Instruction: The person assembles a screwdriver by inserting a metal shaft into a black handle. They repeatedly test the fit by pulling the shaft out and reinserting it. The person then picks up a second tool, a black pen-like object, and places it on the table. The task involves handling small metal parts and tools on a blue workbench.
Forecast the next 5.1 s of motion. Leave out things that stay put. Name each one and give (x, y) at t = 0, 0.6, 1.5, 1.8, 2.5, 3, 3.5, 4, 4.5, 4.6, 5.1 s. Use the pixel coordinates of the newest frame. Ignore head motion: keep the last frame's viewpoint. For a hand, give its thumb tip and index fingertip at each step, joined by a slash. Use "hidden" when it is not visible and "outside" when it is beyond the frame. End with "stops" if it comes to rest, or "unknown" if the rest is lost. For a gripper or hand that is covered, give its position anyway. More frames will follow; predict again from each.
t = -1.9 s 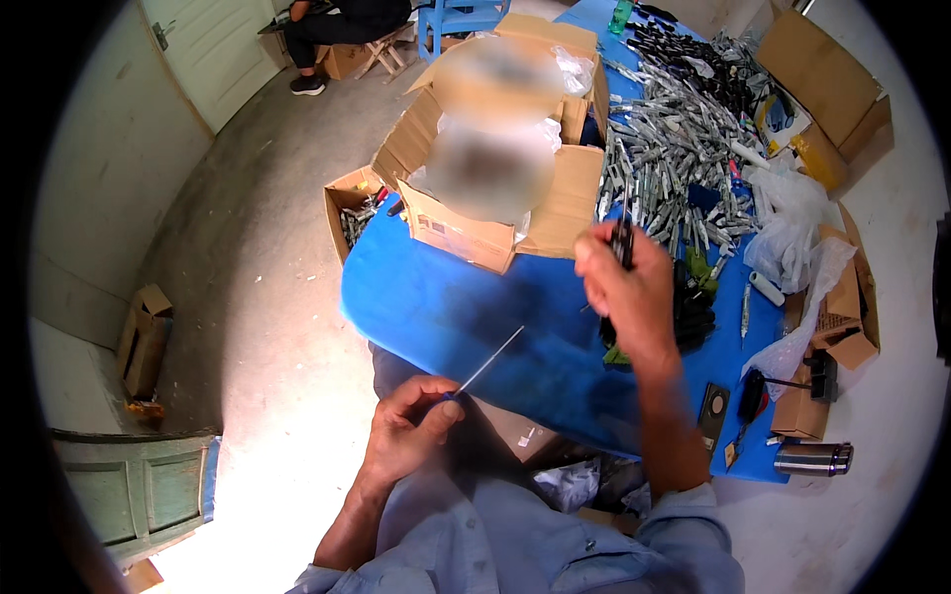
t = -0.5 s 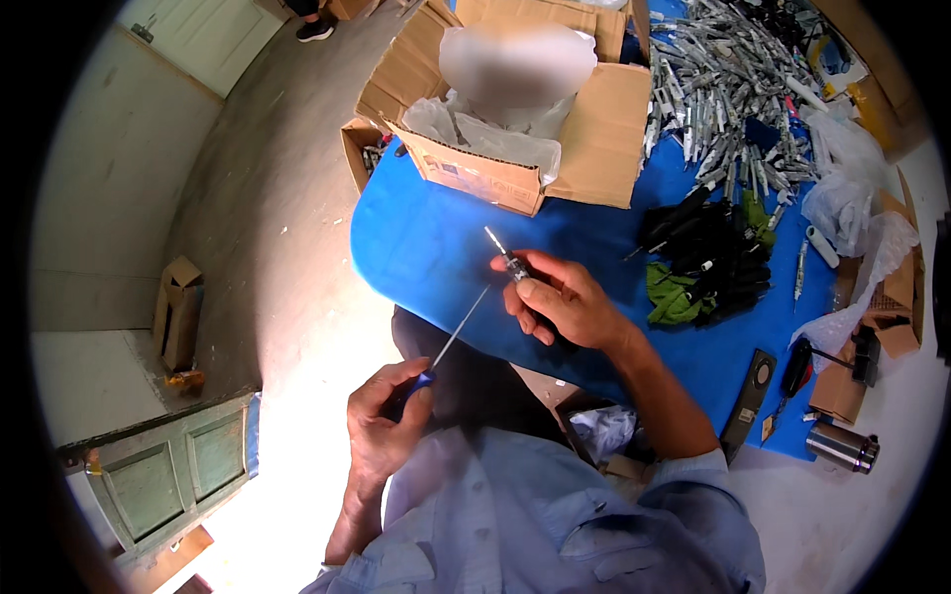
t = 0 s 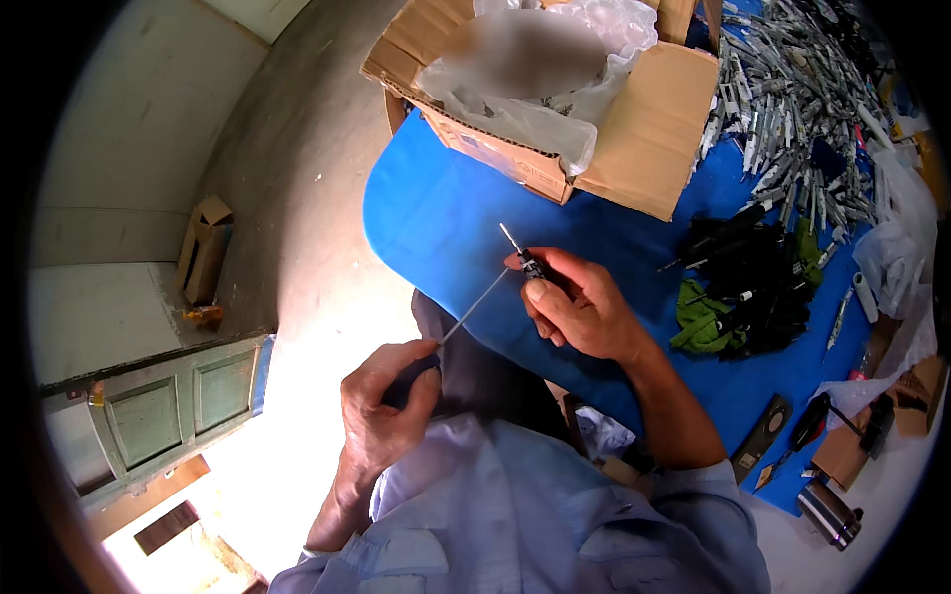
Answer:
blue-handled screwdriver: (443, 342) (453, 339) (451, 338) (451, 338) (447, 337) (448, 337) (448, 337) (442, 329) (445, 329) (447, 327) (422, 334)
black pen-like tester with metal tip: (541, 281) (543, 277) (538, 281) (539, 282) (536, 283) (539, 282) (537, 281) (533, 282) (526, 285) (528, 285) (519, 290)
right hand: (530, 288)/(510, 268) (528, 287)/(514, 263) (521, 291)/(511, 259) (521, 292)/(518, 274) (521, 293)/(515, 260) (521, 292)/(512, 258) (520, 293)/(515, 268) (520, 290)/(517, 257) (514, 294)/(518, 271) stops

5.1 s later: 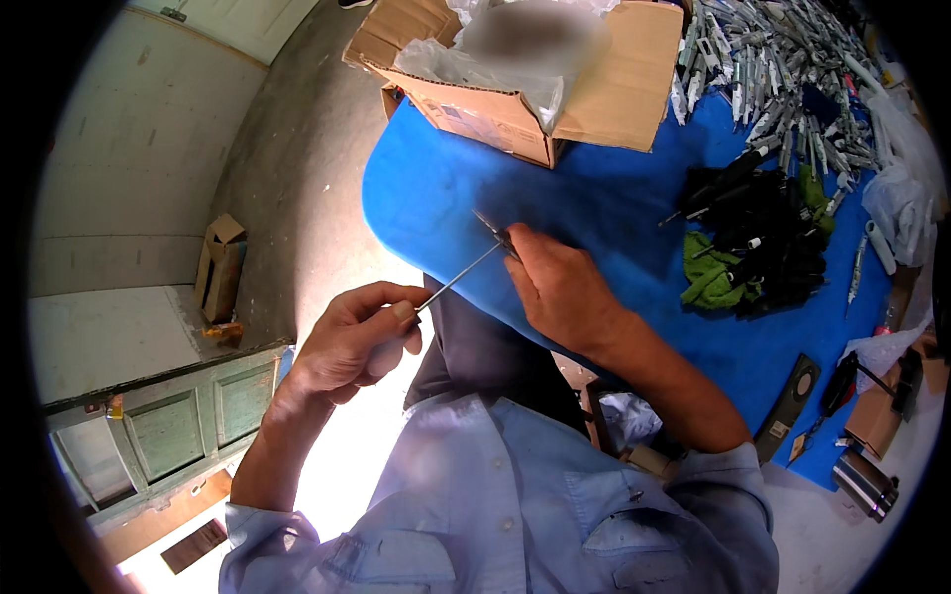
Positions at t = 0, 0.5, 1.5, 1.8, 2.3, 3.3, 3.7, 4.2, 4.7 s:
left hand: (406, 312)/(426, 299) (407, 333)/(409, 303) (405, 328)/(403, 308) (398, 293)/(420, 312) (414, 333)/(411, 306) (416, 323)/(417, 306) (425, 319)/(424, 310) (421, 319)/(427, 324) (428, 338)/(417, 316)

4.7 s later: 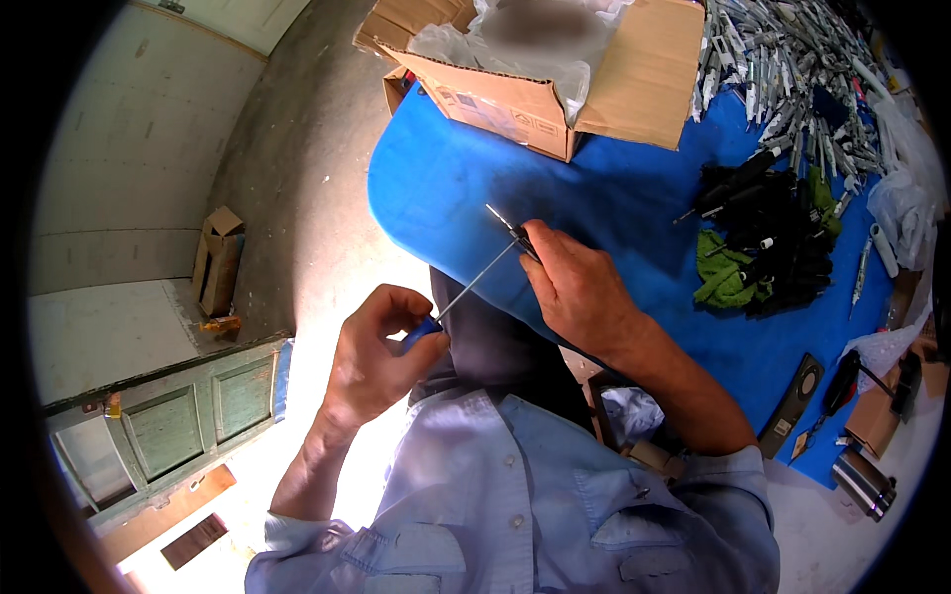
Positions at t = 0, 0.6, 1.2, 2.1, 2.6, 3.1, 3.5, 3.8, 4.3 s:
blue-handled screwdriver: (440, 315) (436, 316) (444, 316) (439, 315) (441, 311) hidden hidden hidden (369, 469)
black pen-like tester with metal tip: (535, 251) (530, 253) (533, 252) (533, 254) (550, 245) (577, 228) (550, 289) (495, 323) (441, 351)
left hand: (438, 335)/(426, 313) (423, 313)/(438, 311) (436, 322)/(437, 312) (427, 315)/(441, 303) (443, 355)/(453, 326) unknown
right hand: (528, 265)/(528, 230) (525, 268)/(525, 237) (527, 266)/(528, 237) (524, 266)/(529, 240) (542, 254)/(541, 223) (558, 237)/(554, 225) (528, 298)/(525, 279) (474, 333)/(471, 310) (427, 362)/(425, 340)

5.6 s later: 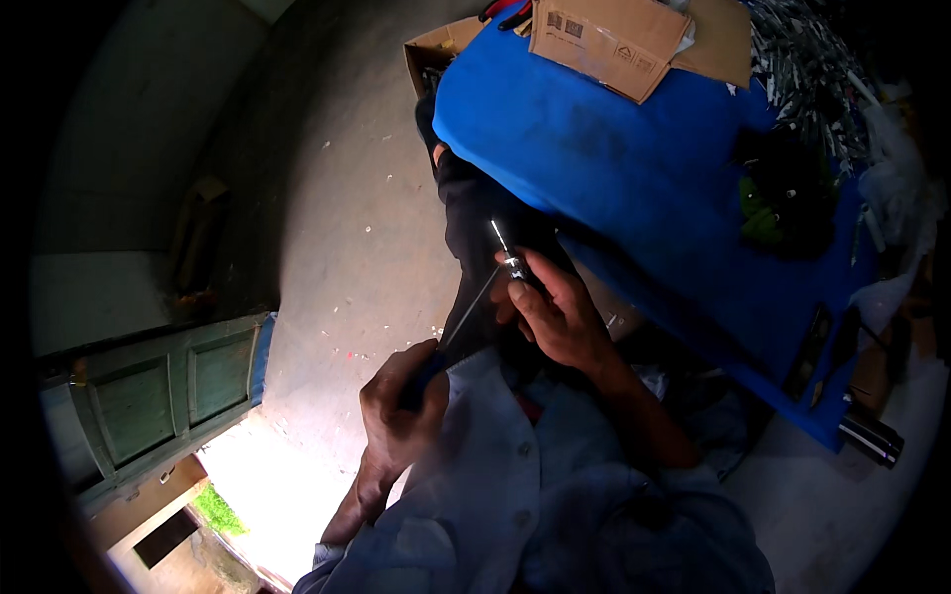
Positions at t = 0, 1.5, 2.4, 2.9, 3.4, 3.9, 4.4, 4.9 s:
black pen-like tester with metal tip: (525, 279) (518, 285) (509, 290) (508, 290) (508, 288) (507, 288) (511, 285) (504, 289)
left hand: (436, 379)/(428, 348) (431, 374)/(430, 348) (408, 369)/(420, 348) (411, 366)/(421, 345) (422, 369)/(419, 350) (422, 365)/(420, 344) (423, 365)/(429, 353) (426, 376)/(419, 350)

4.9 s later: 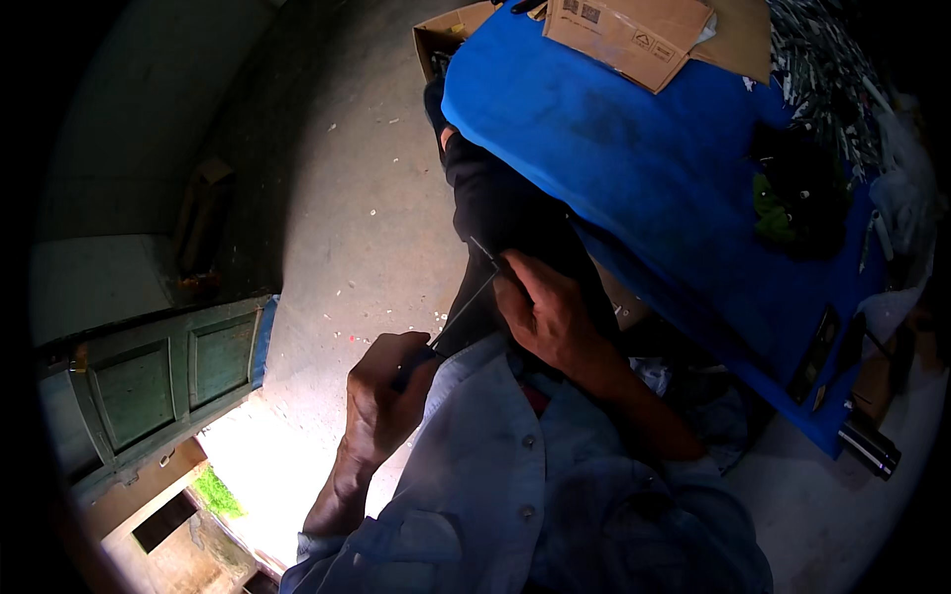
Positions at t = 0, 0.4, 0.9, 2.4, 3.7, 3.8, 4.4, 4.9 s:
blue-handled screwdriver: (432, 343) (435, 348) (433, 349) (444, 347) (469, 277) (465, 271) (507, 188) (568, 134)
black pen-like tester with metal tip: (510, 278) (509, 278) (510, 278) (514, 277) (522, 287) (516, 282) (557, 198) (634, 153)
left hand: (427, 364)/(421, 338) (430, 367)/(431, 343) (420, 354)/(430, 340) (429, 347)/(448, 339) (489, 284)/(483, 276) (488, 280)/(484, 274) (541, 191)/(537, 233) (608, 133)/(588, 148)
right hand: (500, 285)/(504, 257) (500, 286)/(503, 262) (500, 285)/(503, 262) (502, 284)/(505, 258) (515, 298)/(508, 257) (514, 299)/(507, 259) (569, 229)/(575, 171) (619, 170)/(632, 110)

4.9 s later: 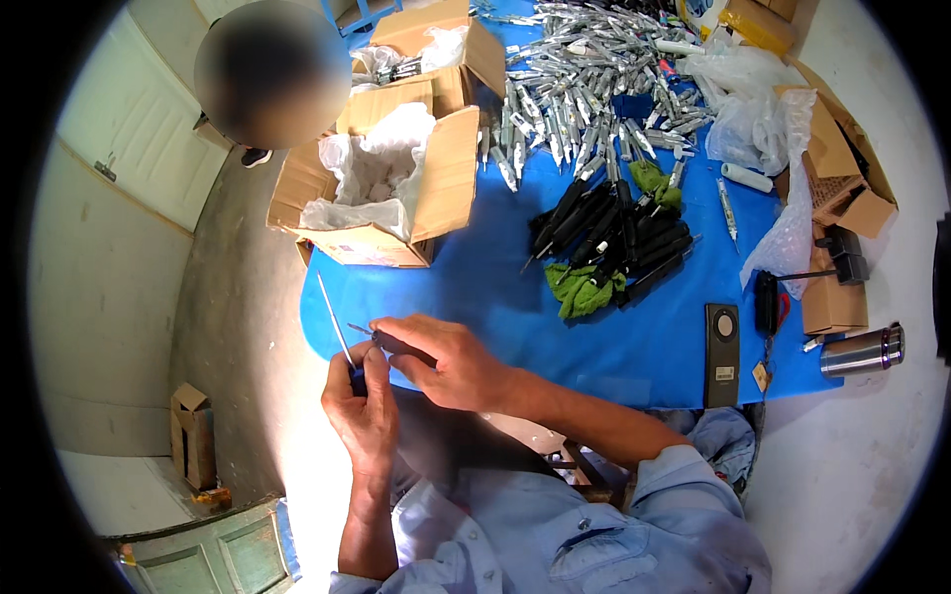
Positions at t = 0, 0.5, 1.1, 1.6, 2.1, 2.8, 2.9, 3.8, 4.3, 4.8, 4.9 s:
blue-handled screwdriver: (351, 362) (349, 351) (378, 357) (381, 394) stops
black pen-like tester with metal tip: (400, 347) (397, 344) (416, 325) (432, 321) (426, 321) stops
left hand: (371, 349)/(374, 359) (366, 341)/(372, 355) (384, 354)/(387, 347) (387, 419)/(375, 382) stops
right hand: (398, 362)/(377, 326) (403, 356)/(378, 319) (419, 332)/(396, 311) (425, 315)/(399, 310) (423, 323)/(398, 312) (422, 327)/(397, 312) stops

